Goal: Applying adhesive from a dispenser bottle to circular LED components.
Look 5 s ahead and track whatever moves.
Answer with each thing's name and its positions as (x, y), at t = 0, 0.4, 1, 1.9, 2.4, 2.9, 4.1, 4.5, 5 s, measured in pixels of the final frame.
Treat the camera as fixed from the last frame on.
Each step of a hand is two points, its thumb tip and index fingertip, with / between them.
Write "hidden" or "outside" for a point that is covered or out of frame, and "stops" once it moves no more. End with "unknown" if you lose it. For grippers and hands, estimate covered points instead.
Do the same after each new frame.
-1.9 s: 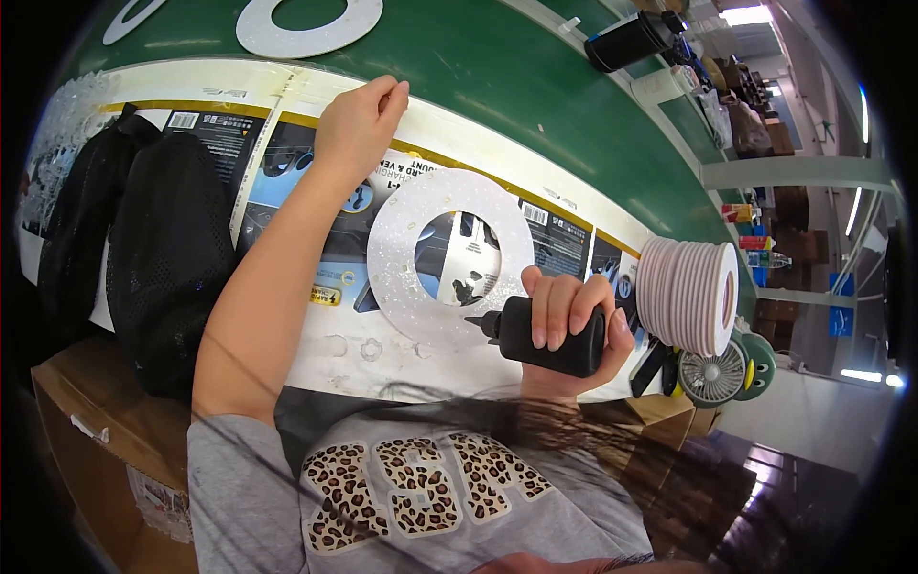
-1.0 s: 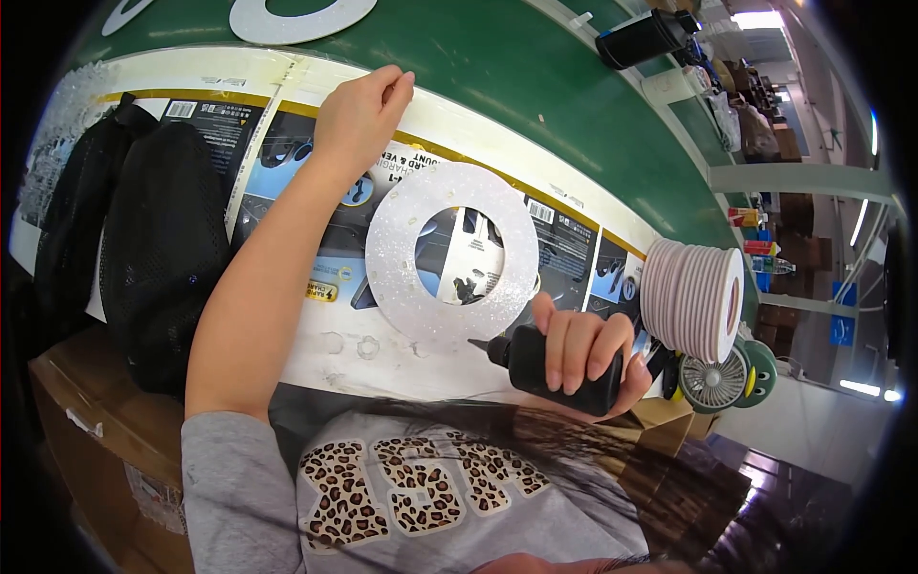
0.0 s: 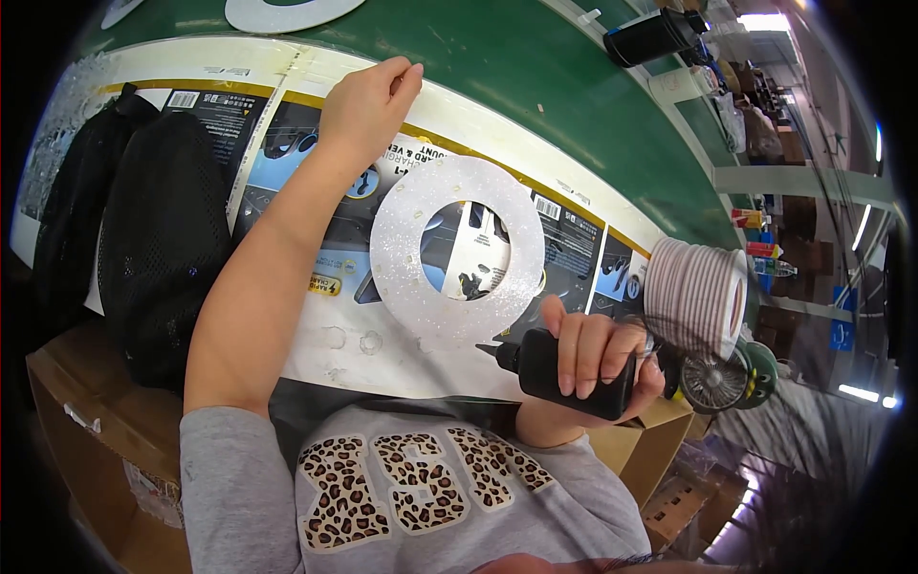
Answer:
black glue dispenser bottle: (568, 372) (528, 372) (534, 339) (618, 236) (609, 225) (605, 215) (620, 153) (611, 214) (638, 215)
white LED ring: (458, 250) (458, 250) (458, 250) (458, 250) (463, 223) (500, 83) (485, 45) stops
small stack of white LED rings: (721, 301) (721, 301) (721, 301) (721, 301) (721, 301) (721, 301) (705, 301) (785, 274) (470, 243)
white LED ring: (736, 301) (736, 301) (736, 301) (736, 301) (736, 301) (736, 301) (723, 302) (795, 283) (484, 247)
left hand: (418, 71)/(403, 93) (419, 71)/(403, 93) (417, 70)/(404, 91) (502, 208)/(507, 173) (458, 319)/(499, 280) (485, 150)/(553, 110) (683, 316)/(702, 304) (730, 314)/(776, 306) (398, 318)/(447, 289)
right hand: (658, 360)/(609, 377) (612, 360)/(565, 382) (620, 309)/(576, 331) (654, 244)/(635, 227) (637, 241)/(624, 216) (637, 237)/(624, 210) (620, 205)/(613, 170) (627, 224)/(619, 201) (651, 242)/(637, 222)

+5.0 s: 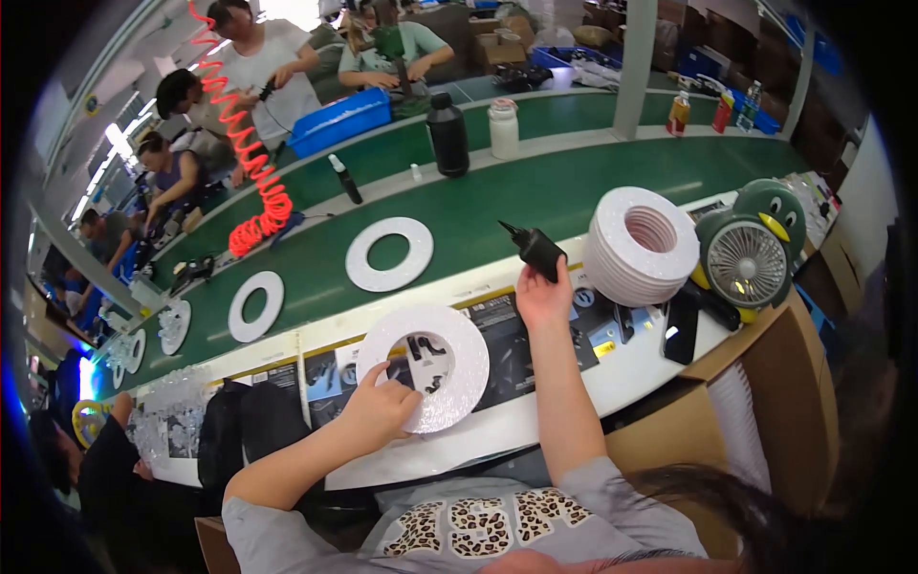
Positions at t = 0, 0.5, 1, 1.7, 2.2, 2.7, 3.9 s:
black glue dispenser bottle: (539, 253) (538, 258) (507, 276) (415, 315) (411, 332) hidden (382, 325)
small stack of white LED rings: (423, 370) (442, 388) stops
white LED ring: (423, 367) (442, 386) stops
left hand: (406, 430)/(415, 400) (416, 398)/(416, 380) (362, 315)/(376, 323) (372, 312)/(385, 322) stops
right hand: (564, 257)/(547, 256) (563, 255)/(549, 255) (527, 255)/(515, 252) (402, 309)/(412, 287) (400, 334)/(405, 309) unknown

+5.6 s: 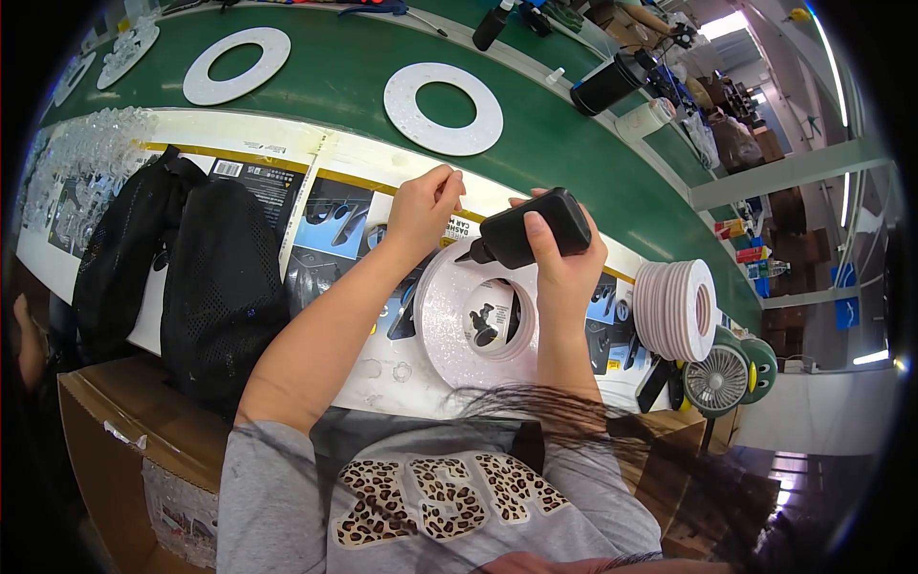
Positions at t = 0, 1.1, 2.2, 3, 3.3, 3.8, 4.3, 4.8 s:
black glue dispenser bottle: (531, 231) (502, 272) (532, 300) (527, 298) (541, 300) (545, 343) (537, 348) (556, 358)
right hand: (528, 214)/(536, 194) (487, 269)/(497, 238) (525, 298)/(539, 265) (519, 294)/(533, 265) (536, 295)/(549, 265) (537, 347)/(556, 309) (522, 350)/(539, 314) (550, 361)/(569, 324)

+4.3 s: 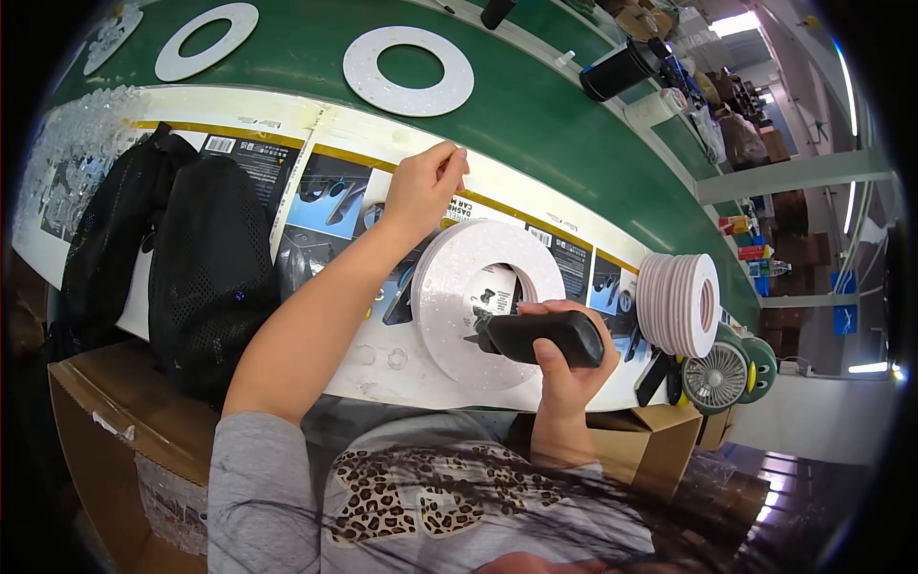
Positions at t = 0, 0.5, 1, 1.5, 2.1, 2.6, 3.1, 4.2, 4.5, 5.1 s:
black glue dispenser bottle: (542, 339) (561, 351) (556, 359) (555, 359) (530, 372) (520, 365) (538, 373) (533, 377) (558, 374) (610, 326)
right hand: (526, 341)/(545, 303) (555, 354)/(576, 315) (544, 362)/(564, 324) (544, 363)/(567, 326) (515, 383)/(538, 336) (501, 372)/(521, 330) (523, 384)/(550, 335) (516, 383)/(534, 343) (557, 382)/(567, 336) (652, 325)/(642, 296)

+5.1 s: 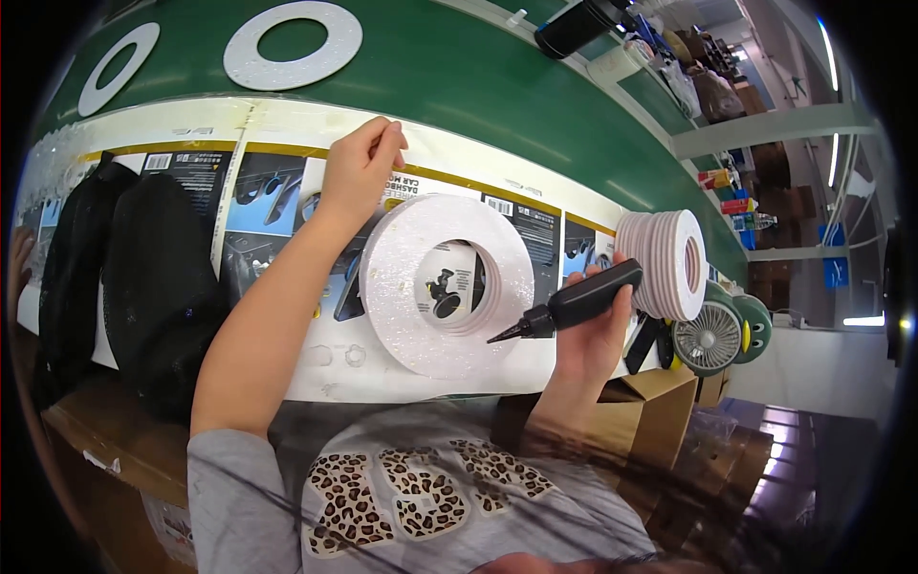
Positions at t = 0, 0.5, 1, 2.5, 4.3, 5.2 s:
black glue dispenser bottle: (585, 298) (573, 350) (559, 354) (571, 344) (577, 384) (566, 374)
right hand: (632, 295)/(618, 262) (657, 316)/(618, 327) (639, 325)/(598, 340) (645, 317)/(608, 331) (653, 362)/(613, 374) (635, 345)/(598, 362)

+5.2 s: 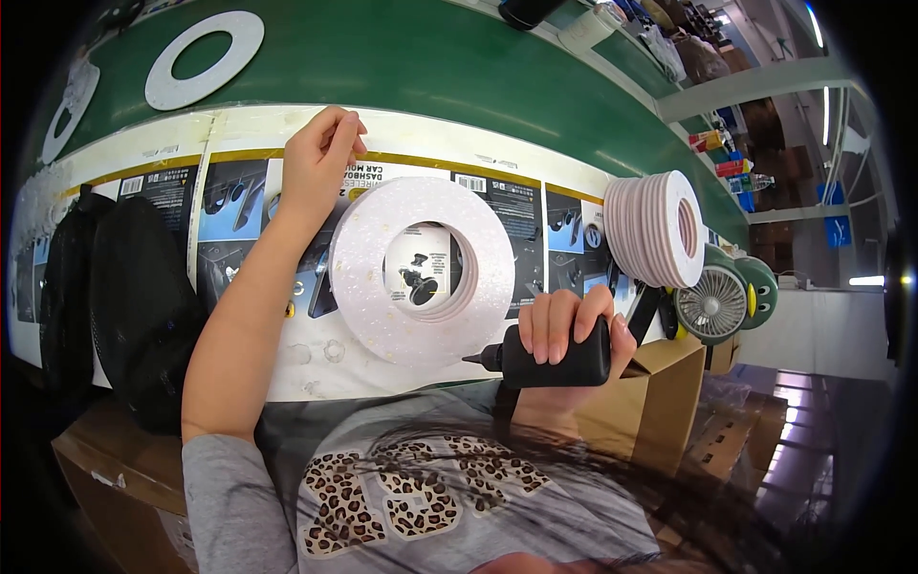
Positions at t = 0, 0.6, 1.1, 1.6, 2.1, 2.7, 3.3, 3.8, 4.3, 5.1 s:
black glue dispenser bottle: (551, 354) (569, 326) (586, 326) (583, 310) (568, 310) (565, 310) (577, 321) (528, 329) (523, 334) (543, 363)
white LED ring: (423, 271) (431, 270) (441, 175) (401, 21) (401, 21) (401, 21) (390, 20) (392, 24) (368, 34) (364, 35)
left hand: (354, 117)/(363, 137) (432, 378)/(461, 317) (427, 269)/(479, 225) (384, 123)/(396, 80) (354, 128)/(357, 110) (359, 126)/(359, 113) (380, 47)/(371, 2) (389, 56)/(381, 13) (389, 48)/(372, 26) (338, 116)/(344, 113)
right hand: (626, 317)/(585, 339) (618, 284)/(599, 300) (636, 290)/(618, 301) (643, 280)/(616, 289) (639, 279)/(596, 293) (638, 283)/(595, 294) (656, 299)/(614, 307) (612, 308)/(556, 326) (604, 307)/(550, 327) (620, 328)/(575, 351)

